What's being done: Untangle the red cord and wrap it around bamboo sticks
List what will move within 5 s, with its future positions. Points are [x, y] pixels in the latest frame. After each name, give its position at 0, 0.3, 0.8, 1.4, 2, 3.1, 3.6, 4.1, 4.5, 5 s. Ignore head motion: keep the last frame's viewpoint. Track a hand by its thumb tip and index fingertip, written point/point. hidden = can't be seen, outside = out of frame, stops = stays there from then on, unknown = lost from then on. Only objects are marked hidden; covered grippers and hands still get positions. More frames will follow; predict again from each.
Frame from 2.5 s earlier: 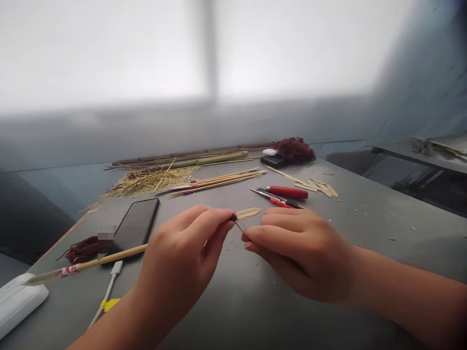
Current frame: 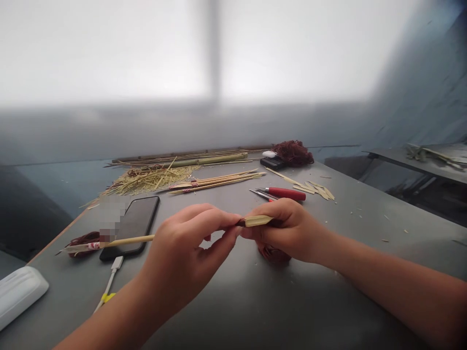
bamboo arrow with flat pointed tip: [150, 238] [145, 240] [157, 237] [140, 245] [149, 245] [139, 240] [150, 246] [142, 249] [135, 252] [136, 237]
coiled bundle of dark red cord: [273, 251] [272, 244] [271, 232] hidden hidden hidden [281, 256] [273, 235] hidden hidden
left hand: [230, 227]/[241, 226] [226, 219]/[232, 219] [244, 242]/[254, 244] [224, 227]/[224, 246] [224, 227]/[229, 236] [225, 232]/[226, 250] [231, 233]/[237, 243] unknown
right hand: [240, 232]/[245, 245] [240, 245]/[238, 259] [256, 221]/[251, 230] [253, 237]/[252, 253] [239, 252]/[244, 265] [255, 227]/[249, 243] [240, 235]/[247, 249] [252, 217]/[256, 234] [240, 248]/[248, 268] [253, 244]/[255, 259]

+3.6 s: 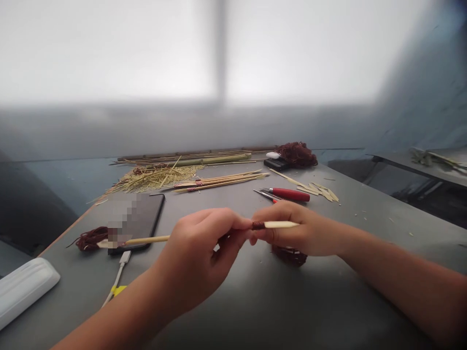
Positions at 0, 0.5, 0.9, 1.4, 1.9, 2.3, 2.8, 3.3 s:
bamboo arrow with flat pointed tip: [164, 238] [157, 241] [151, 243] [149, 230] [159, 244] [159, 232] [176, 240] [166, 234]
coiled bundle of dark red cord: [290, 253] [281, 231] hidden hidden hidden hidden [279, 235] hidden
right hand: [250, 231]/[255, 246] [262, 214]/[265, 231] [250, 243]/[257, 263] [262, 240]/[263, 255] [256, 224]/[257, 239] [271, 269]/[273, 288] [260, 214]/[264, 230] [258, 240]/[262, 262]

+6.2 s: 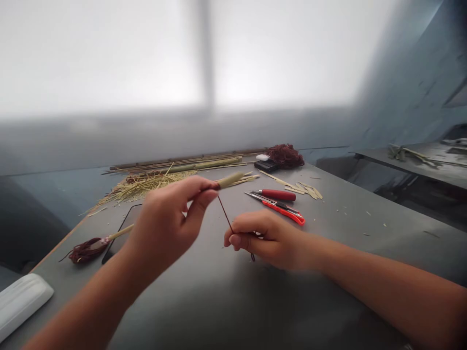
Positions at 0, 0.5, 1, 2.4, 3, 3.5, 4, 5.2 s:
bamboo arrow with flat pointed tip: [130, 228] [234, 159] [166, 252] [205, 285] [203, 281] [198, 290] [197, 282] [183, 283]
coiled bundle of dark red cord: hidden [235, 257] [235, 257] [235, 257] [235, 257] [235, 257] [235, 257] [254, 194]
bright red snap-off utility knife: [282, 212] [282, 212] hidden [246, 231] [241, 237] [247, 238] hidden [304, 208]
left hand: [211, 195]/[217, 198] [240, 163]/[230, 192] [242, 163]/[234, 188] [216, 207]/[225, 225] [212, 204]/[218, 216] [223, 201]/[217, 225] [206, 201]/[209, 217] [190, 200]/[194, 209]
right hand: [230, 239]/[233, 253] [267, 186]/[274, 192] unknown

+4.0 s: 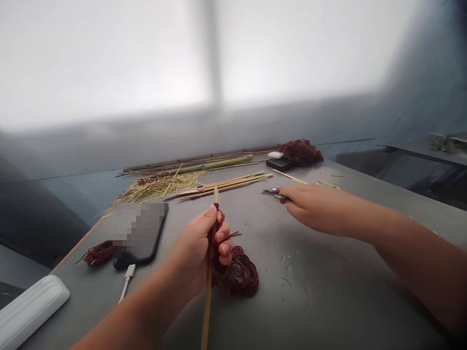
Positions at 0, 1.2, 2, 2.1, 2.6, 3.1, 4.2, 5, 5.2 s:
bamboo arrow with flat pointed tip: [208, 299] [192, 299] [218, 309] [215, 303] [215, 293] [244, 226] [252, 289] [223, 301] [240, 299]
coiled bundle of dark red cord: [237, 274] [269, 197] [279, 202] stops
left hand: [216, 205]/[219, 223] [198, 204]/[203, 215] [261, 228]/[256, 234] [260, 229]/[254, 224] [259, 227]/[246, 230] [254, 226]/[240, 242] [232, 225]/[233, 231] [226, 217]/[220, 223] [230, 224]/[225, 229]

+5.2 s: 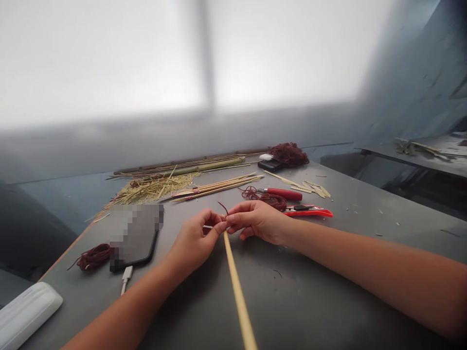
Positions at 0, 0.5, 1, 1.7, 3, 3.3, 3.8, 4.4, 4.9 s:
left hand: [227, 221]/[222, 227] [228, 227]/[224, 230] [230, 233]/[226, 239] [223, 223]/[220, 216] [229, 230]/[220, 223] [230, 231]/[225, 224] [226, 231]/[228, 231] [228, 232]/[229, 233] [225, 233]/[228, 238]
right hand: [225, 220]/[228, 217] [224, 221]/[231, 217] [222, 230]/[227, 223] [228, 241]/[227, 239] [230, 230]/[224, 232] [229, 228]/[228, 232] [230, 233]/[228, 232] [234, 228]/[231, 230] [231, 234]/[227, 242]

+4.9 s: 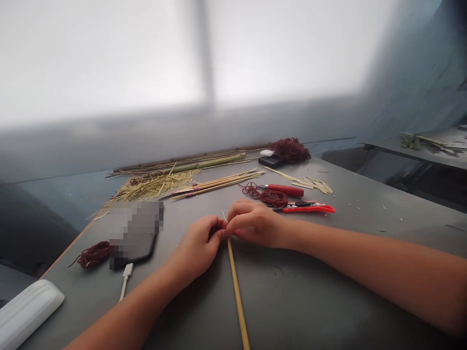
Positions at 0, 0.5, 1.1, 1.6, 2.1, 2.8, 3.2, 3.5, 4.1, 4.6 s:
left hand: [226, 230]/[229, 234] [226, 228]/[228, 235] [227, 228]/[228, 233] [224, 226]/[224, 233] [225, 225]/[222, 228] [210, 214]/[205, 208] [210, 216]/[208, 205] [216, 217]/[216, 210] [228, 220]/[226, 219] [224, 219]/[220, 204]
right hand: [231, 231]/[228, 238] [230, 232]/[227, 238] [231, 232]/[231, 236] [227, 222]/[231, 221] [228, 217]/[228, 215] [227, 207]/[233, 212] [225, 207]/[233, 210] [226, 206]/[233, 209] [222, 228]/[224, 226] [223, 221]/[226, 227]

